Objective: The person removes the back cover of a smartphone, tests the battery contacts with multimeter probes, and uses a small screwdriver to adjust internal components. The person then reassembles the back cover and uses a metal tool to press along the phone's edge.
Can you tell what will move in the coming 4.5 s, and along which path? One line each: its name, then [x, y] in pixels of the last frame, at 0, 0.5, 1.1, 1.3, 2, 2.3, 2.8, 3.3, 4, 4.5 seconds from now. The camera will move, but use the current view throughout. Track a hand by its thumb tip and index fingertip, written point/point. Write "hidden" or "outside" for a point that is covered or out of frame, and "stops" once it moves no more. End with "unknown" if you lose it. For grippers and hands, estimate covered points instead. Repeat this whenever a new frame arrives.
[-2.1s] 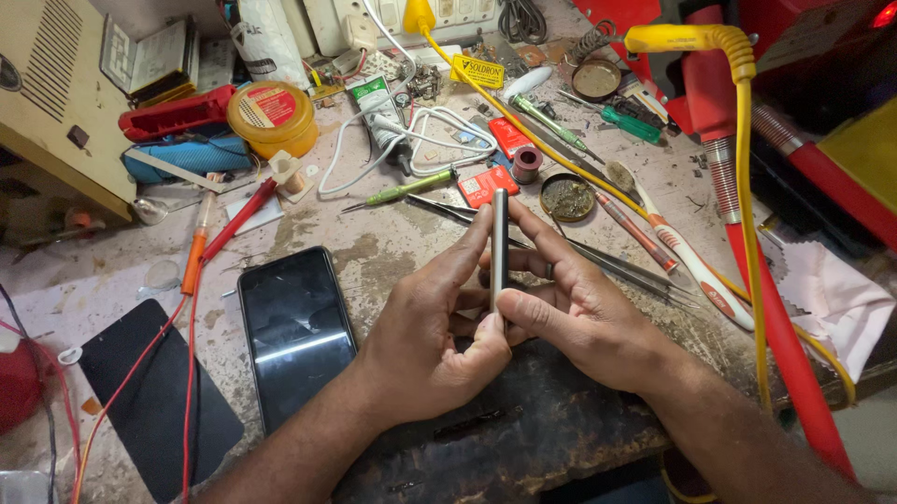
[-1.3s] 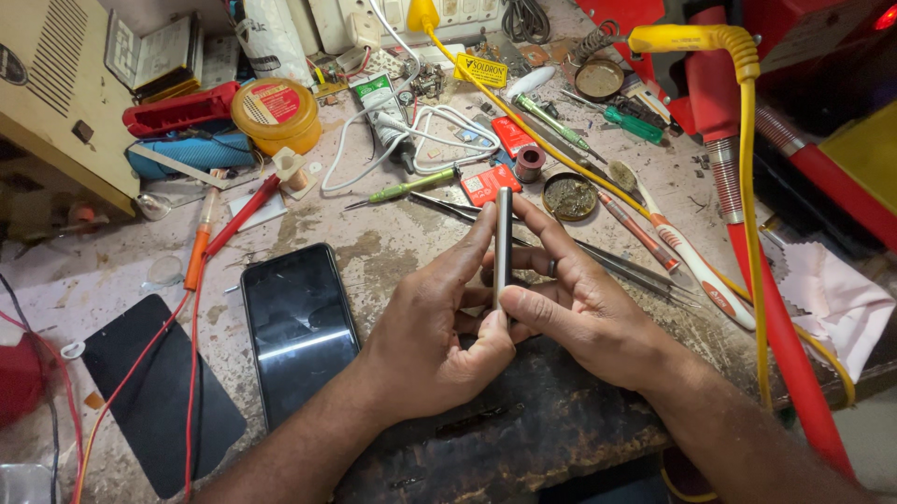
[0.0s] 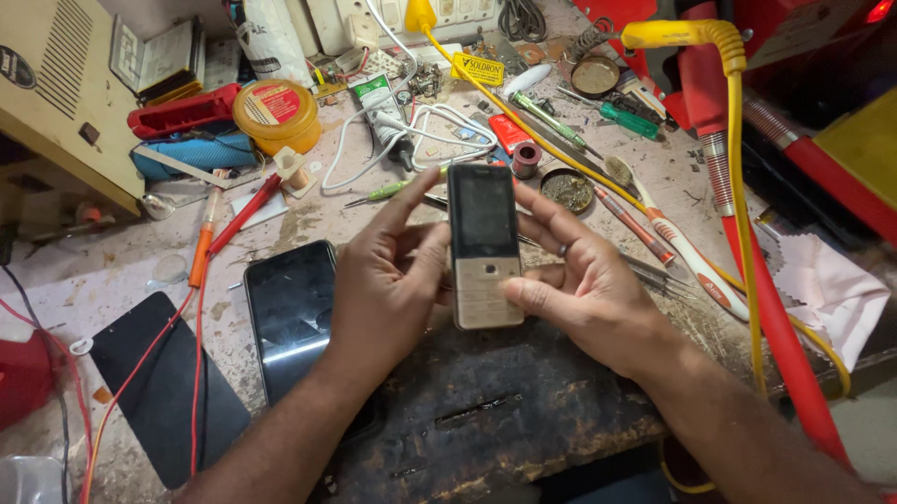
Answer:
black and gold keypad phone: [485, 246] [477, 235] [476, 233] [477, 234] [473, 235] [509, 258] [529, 266] [533, 264] [530, 259] [448, 215]
gold phone back cover: [492, 252] [488, 235] [485, 232] [485, 232] [480, 235] hidden hidden hidden hidden [450, 205]
left hand: [440, 238]/[431, 174] [492, 269]/[476, 195] [494, 264]/[443, 189] [498, 264]/[444, 187] [495, 295]/[429, 175] [502, 348]/[500, 189] [504, 351]/[505, 200] [484, 345]/[514, 206] [476, 313]/[518, 194] [456, 254]/[448, 166]
right hand: [511, 291]/[512, 188] [512, 331]/[492, 212] [518, 312]/[514, 208] [515, 311]/[518, 220] [514, 303]/[516, 219] [540, 271]/[549, 168] [588, 222]/[575, 195] [601, 239]/[570, 166] [603, 228]/[574, 194] [496, 296]/[480, 209]

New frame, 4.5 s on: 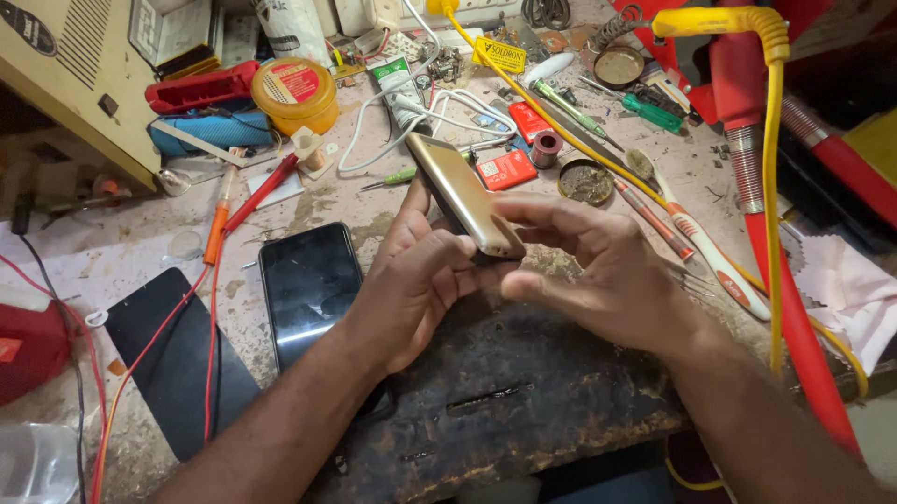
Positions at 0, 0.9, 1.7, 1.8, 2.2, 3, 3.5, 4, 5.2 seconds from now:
black and gold keypad phone: [462, 203] [444, 200] [484, 208] [489, 213] [490, 223] [495, 228] [466, 190] [495, 214] [475, 237]
gold phone back cover: [465, 193] hidden [484, 208] [489, 213] [490, 223] [492, 228] [456, 189] [487, 214] [468, 244]
left hand: [470, 243]/[464, 154] [479, 220]/[488, 220] [490, 228]/[451, 142] [491, 231]/[456, 145] [505, 260]/[462, 158] [507, 294]/[465, 168] [483, 272]/[422, 132] [494, 300]/[471, 144] [457, 181]/[450, 147]
right hand: [508, 286]/[496, 198] [510, 277]/[499, 221] [528, 289]/[503, 222] [524, 288]/[506, 220] [520, 296]/[501, 220] [531, 304]/[504, 208] [504, 293]/[477, 209] [503, 276]/[491, 208] [482, 295]/[477, 221]

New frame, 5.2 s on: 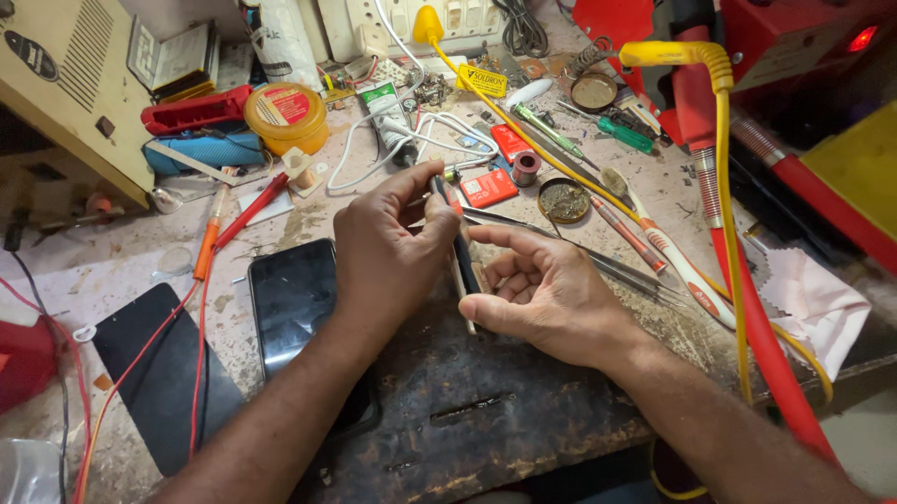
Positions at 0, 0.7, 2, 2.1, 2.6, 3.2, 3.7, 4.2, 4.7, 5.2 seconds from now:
black and gold keypad phone: [461, 252] [469, 233] [475, 236] [485, 218] [504, 215] [487, 231] [475, 239] [499, 292] [466, 267] [513, 288]
gold phone back cover: [454, 259] [464, 240] [462, 244] [428, 239] [410, 234] [379, 237] [371, 236] [364, 235] stops
left hand: [443, 198]/[436, 167] [470, 233]/[449, 134] [477, 267]/[437, 147] [458, 249]/[437, 144] [399, 207]/[412, 183] [378, 222]/[331, 156] [389, 202]/[350, 156] [486, 273]/[481, 232] [447, 232]/[442, 204] [489, 294]/[503, 283]
right hand: [468, 308]/[463, 237] [480, 297]/[477, 225] [496, 293]/[477, 221] [499, 273]/[479, 206] [529, 235]/[490, 217] [516, 248]/[491, 219] [510, 255]/[479, 225] [497, 256]/[496, 282] [498, 283]/[475, 252] [550, 217]/[545, 188]

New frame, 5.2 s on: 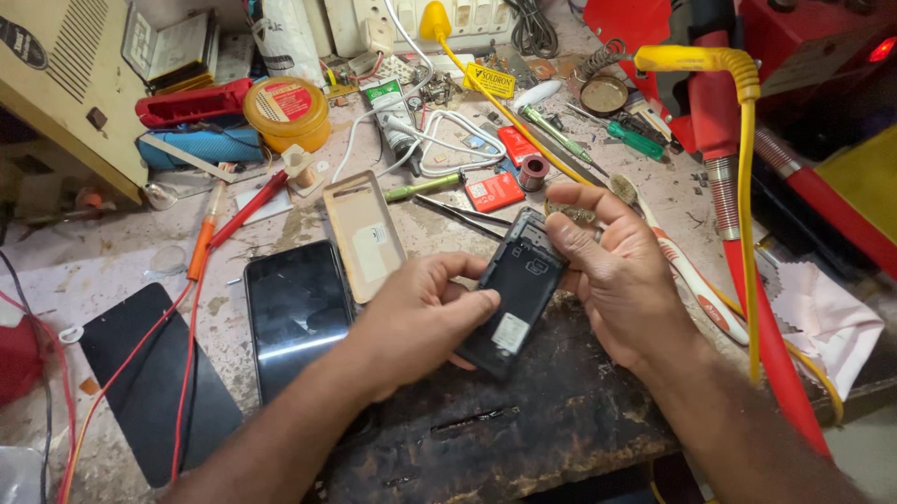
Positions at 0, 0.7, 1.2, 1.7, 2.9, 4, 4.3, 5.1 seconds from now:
black and gold keypad phone: [516, 294] [526, 289] [502, 252] [485, 231] [537, 268] [543, 255] [544, 258] [526, 240]
left hand: [491, 300]/[505, 289] [515, 323]/[532, 267] [484, 259]/[508, 244] [475, 262]/[484, 233] [517, 336]/[530, 227] [513, 345]/[517, 218] [515, 345]/[520, 217] [502, 325]/[499, 208]
right hand: [556, 222]/[550, 192] [511, 272]/[562, 165] [509, 301]/[500, 204] [531, 288]/[492, 225] [530, 239]/[517, 234] [530, 266]/[537, 212] [521, 271]/[534, 205] [534, 265]/[525, 203]

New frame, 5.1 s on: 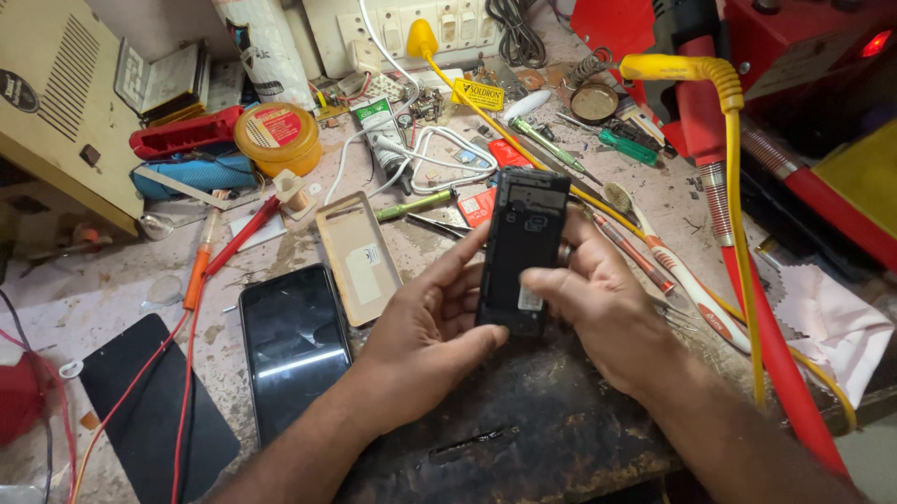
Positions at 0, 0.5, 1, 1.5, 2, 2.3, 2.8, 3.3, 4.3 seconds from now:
black and gold keypad phone: [523, 252] [503, 244] [490, 254] [485, 257] [479, 253] [480, 256] [482, 262] [463, 252] [474, 288]
orange multimeter probe: [200, 266] [200, 266] [200, 266] [200, 266] [200, 266] [200, 266] [200, 266] [200, 266] [219, 244]
left hand: [502, 340]/[494, 221] [483, 314]/[476, 219] [473, 289]/[476, 240] [475, 283]/[479, 226] [461, 268]/[485, 240] [453, 263]/[482, 244] [446, 260]/[415, 195] [415, 223]/[400, 180] [227, 272]/[191, 234]
right hand: [532, 277]/[521, 214] [539, 265]/[502, 219] [527, 277]/[494, 219] [516, 277]/[493, 220] [515, 287]/[512, 206] [508, 286]/[521, 193] [564, 227]/[547, 228] [502, 295]/[493, 269] [477, 321]/[494, 308]

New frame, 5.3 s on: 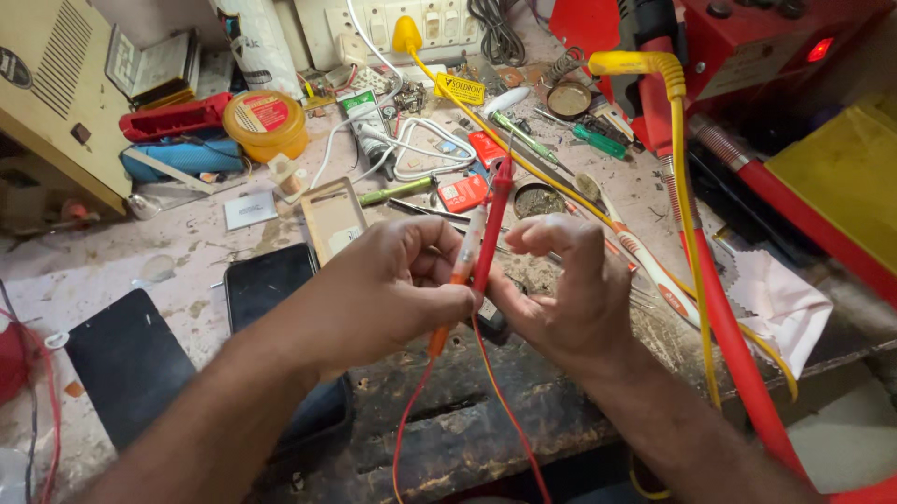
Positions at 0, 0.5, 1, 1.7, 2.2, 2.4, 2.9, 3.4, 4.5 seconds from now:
black and gold keypad phone: [488, 319] [488, 319] [460, 266] [452, 263] [452, 263] [452, 263] [452, 263] [441, 294] [461, 286]
red multimeter probe: [492, 231] [573, 252] [510, 270] [502, 273] [380, 271] [330, 257] [378, 266] [367, 256] [355, 268]
orange multimeter probe: [457, 280] [407, 249] [368, 204] [490, 330] [517, 323] [582, 323] [537, 296] [482, 322] [542, 282]
left hand: [476, 310]/[473, 294] [410, 228]/[442, 210] [394, 202]/[423, 188] [493, 293]/[477, 259] [429, 230]/[439, 221] [367, 196]/[427, 232] [417, 223]/[435, 230] [399, 207]/[428, 217] [404, 286]/[398, 269]
right hand: [485, 268]/[540, 231] [530, 223]/[535, 208] [461, 319]/[475, 259] [477, 294]/[463, 243] [495, 448]/[491, 208] [513, 369]/[527, 208] [507, 309]/[489, 270] [469, 350]/[456, 309] [499, 283]/[485, 262]

